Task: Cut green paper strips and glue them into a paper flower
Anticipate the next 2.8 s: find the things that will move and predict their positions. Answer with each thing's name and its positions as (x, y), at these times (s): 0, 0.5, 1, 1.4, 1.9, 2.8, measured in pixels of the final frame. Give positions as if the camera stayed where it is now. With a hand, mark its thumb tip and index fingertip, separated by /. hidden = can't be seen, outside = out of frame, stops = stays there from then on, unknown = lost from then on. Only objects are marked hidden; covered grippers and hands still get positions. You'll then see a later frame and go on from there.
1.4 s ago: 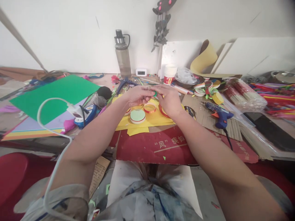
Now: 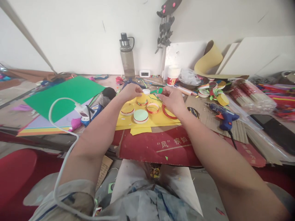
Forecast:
green paper cutout with stem: (160, 91) (164, 87) (164, 88) (164, 88) (161, 88) (160, 112)
yellow paper circle: (142, 99) (154, 97) (157, 98) (157, 98) (155, 96) (153, 91)
left hand: (141, 96)/(143, 94) (155, 92)/(153, 92) (160, 91)/(158, 93) (162, 95)/(158, 94) (161, 94)/(157, 93) (153, 89)/(153, 89)
right hand: (157, 95)/(161, 97) (155, 89)/(161, 92) (159, 89)/(163, 92) (160, 89)/(163, 93) (162, 88)/(164, 89) (174, 96)/(174, 98)

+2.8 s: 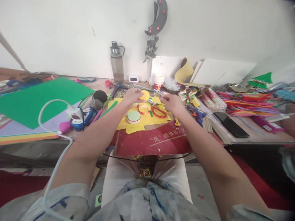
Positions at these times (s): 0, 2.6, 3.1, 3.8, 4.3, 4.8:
blue hot glue gun: (197, 114) (163, 93) stops
right hand: (161, 100)/(161, 101) (158, 101)/(157, 96) (158, 101)/(157, 95) (158, 103)/(158, 101) (158, 102)/(158, 100) unknown

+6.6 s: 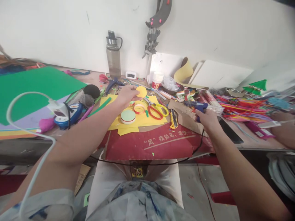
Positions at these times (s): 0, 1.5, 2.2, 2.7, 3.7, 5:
green paper cutout with stem: (147, 113) (149, 114) (155, 94) (154, 95) stops
yellow paper circle: (141, 92) (141, 92) (149, 98) (149, 100) stops
blue hot glue gun: (198, 107) (194, 115) stops
left hand: (142, 93)/(140, 91) (140, 93)/(139, 91) (146, 100)/(148, 98) (148, 102)/(149, 99) stops
right hand: (193, 108)/(193, 111) (150, 112)/(151, 110) (154, 92)/(157, 92) (152, 92)/(155, 94) (150, 93)/(155, 95) (153, 95)/(154, 95)

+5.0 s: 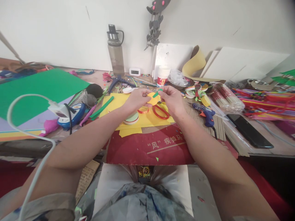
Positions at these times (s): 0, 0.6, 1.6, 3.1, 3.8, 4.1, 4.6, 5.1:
green paper cutout with stem: (157, 93) (157, 93) (156, 93) (154, 86) (166, 83) (162, 83) (156, 84) (157, 84)
yellow paper circle: (153, 98) (153, 98) (153, 98) (150, 89) (156, 87) (153, 91) (150, 93) (150, 93)
paper ring with light green base: hidden hidden hidden hidden (133, 101) (133, 101) (138, 94) (143, 93)
left hand: (152, 100)/(155, 96) (152, 100)/(155, 97) (154, 98)/(153, 98) (145, 89)/(147, 90) (138, 80)/(139, 80) (129, 99)/(128, 99) (133, 91)/(135, 91) (150, 90)/(149, 91)

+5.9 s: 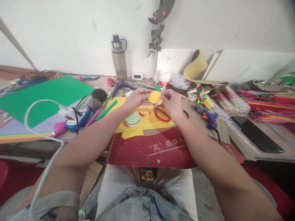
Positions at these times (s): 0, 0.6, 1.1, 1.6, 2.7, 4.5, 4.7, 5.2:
green paper cutout with stem: (158, 88) (158, 88) (158, 88) (159, 88) (155, 88) (153, 87) (153, 87) (140, 81)
yellow paper circle: (154, 97) (155, 97) (155, 97) (155, 97) (154, 96) (154, 95) (155, 95) (145, 88)
paper ring with light green base: (150, 99) (152, 100) hidden hidden hidden (154, 98) (155, 98) (146, 90)
left hand: (152, 95)/(153, 93) (153, 95)/(154, 93) (152, 95)/(156, 94) (153, 96)/(156, 94) (155, 100)/(154, 96) (155, 97)/(151, 98) (156, 97)/(152, 97) (146, 89)/(143, 90)
right hand: (159, 96)/(160, 96) (160, 96)/(161, 97) (161, 97)/(162, 97) (159, 97)/(161, 93) (157, 99)/(157, 97) (153, 98)/(155, 98) (153, 99)/(154, 97) (153, 98)/(153, 99)

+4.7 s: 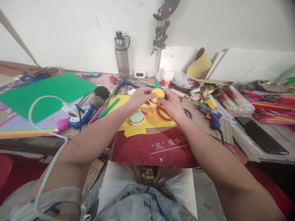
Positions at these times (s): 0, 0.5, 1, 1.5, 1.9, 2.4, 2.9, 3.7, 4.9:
red-handled scissors: (161, 110) (161, 110) (161, 110) (161, 110) (161, 110) (161, 110) (161, 110) (161, 110) (167, 95)
green paper cutout with stem: (157, 85) (144, 78) (123, 63) (138, 76) (140, 91) (140, 91) hidden hidden hidden
yellow paper circle: (158, 93) (148, 85) (129, 71) (139, 84) (138, 98) (138, 98) (136, 101) stops
paper ring with light green base: (158, 96) (149, 87) (129, 73) (140, 86) (138, 99) (137, 99) (136, 102) stops
small green paper scrap: hidden hidden hidden hidden hidden hidden hidden (143, 85) (137, 82)
left hand: (159, 95)/(155, 95) (149, 87)/(146, 87) (131, 70)/(127, 73) (140, 86)/(137, 86) (137, 99)/(137, 98) (138, 101)/(136, 99) (138, 103)/(131, 102) (149, 88)/(146, 90) (140, 86)/(138, 86)
right hand: (155, 97)/(157, 95) (156, 96)/(156, 97) (157, 98)/(155, 100) (170, 89)/(167, 90) (162, 92)/(159, 93) unknown

